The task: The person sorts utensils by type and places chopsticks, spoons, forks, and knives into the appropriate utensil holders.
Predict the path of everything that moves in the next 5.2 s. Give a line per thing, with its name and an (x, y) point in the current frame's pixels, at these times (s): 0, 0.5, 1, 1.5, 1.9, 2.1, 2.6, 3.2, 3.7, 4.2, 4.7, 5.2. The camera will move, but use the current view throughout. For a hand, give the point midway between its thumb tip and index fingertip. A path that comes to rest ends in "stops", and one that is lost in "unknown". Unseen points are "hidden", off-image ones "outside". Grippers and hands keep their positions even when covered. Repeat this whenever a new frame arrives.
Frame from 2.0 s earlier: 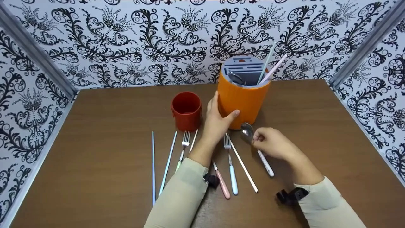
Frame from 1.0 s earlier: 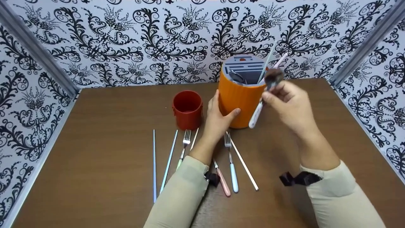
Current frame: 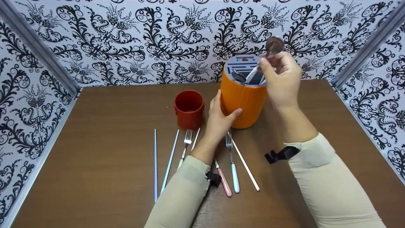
spoon with white handle: (262, 63) (253, 72) (248, 68) (248, 68) (244, 70) (242, 71) (241, 74) stops
right hand: (264, 61) (253, 71) (248, 77) (248, 78) (245, 78) (244, 79) (246, 83) (261, 86) (260, 108) (246, 128) (242, 143) (240, 153)

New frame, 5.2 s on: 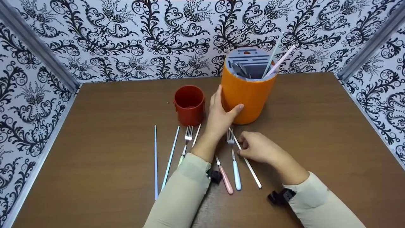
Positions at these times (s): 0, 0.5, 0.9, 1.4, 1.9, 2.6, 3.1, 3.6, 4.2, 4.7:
pale pink chopstick: (246, 160) (250, 157) (251, 154) (255, 149) (258, 148) (270, 140) (266, 129) (286, 88) (327, 41) (303, 45)
right hand: (242, 149) (246, 151) (248, 149) (251, 146) (258, 148) (271, 143) (269, 133) (280, 97) (312, 51) (293, 52)

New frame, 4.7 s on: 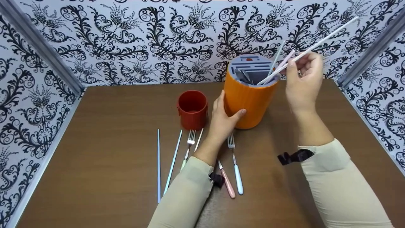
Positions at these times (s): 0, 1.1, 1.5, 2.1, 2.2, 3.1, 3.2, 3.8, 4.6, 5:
pale pink chopstick: (304, 54) (277, 68) stops
right hand: (294, 60) (282, 68) (285, 70) (284, 83) (282, 87) (270, 104) (268, 105) (257, 111) (245, 111) (240, 113)

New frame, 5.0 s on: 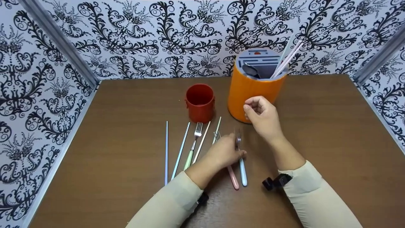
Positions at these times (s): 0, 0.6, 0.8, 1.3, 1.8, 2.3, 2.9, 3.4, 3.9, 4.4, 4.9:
fork with blue handle: (241, 156) (241, 157) (240, 155) (237, 152) (222, 144) (203, 130) (200, 106) (185, 86) (188, 91) (190, 94) (188, 100)
left hand: (242, 149) (242, 155) (240, 155) (238, 153) (224, 141) (205, 128) (200, 106) (186, 87) (190, 92) (191, 95) (187, 98)
right hand: (246, 107) (243, 108) (241, 108) (231, 102) (223, 94) (214, 95) (210, 99) stops

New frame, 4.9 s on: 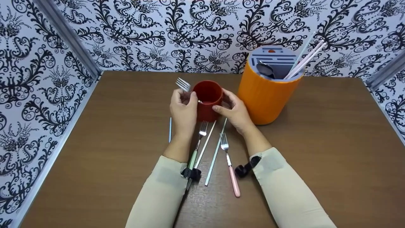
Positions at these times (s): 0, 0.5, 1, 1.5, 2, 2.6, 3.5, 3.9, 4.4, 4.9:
left hand: (194, 95) (194, 97) (197, 98) (203, 98) (219, 109) (232, 131) (230, 158) (228, 161) stops

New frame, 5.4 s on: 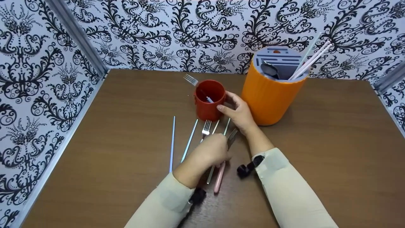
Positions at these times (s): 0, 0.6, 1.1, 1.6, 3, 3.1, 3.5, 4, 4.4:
fork with pink handle: (225, 159) (221, 147) (213, 113) (198, 86) (198, 95) (198, 95) (200, 97) (202, 99) (204, 100)
left hand: (227, 159) (223, 143) (214, 107) (199, 85) (197, 93) (197, 93) (196, 93) (198, 94) (199, 95)

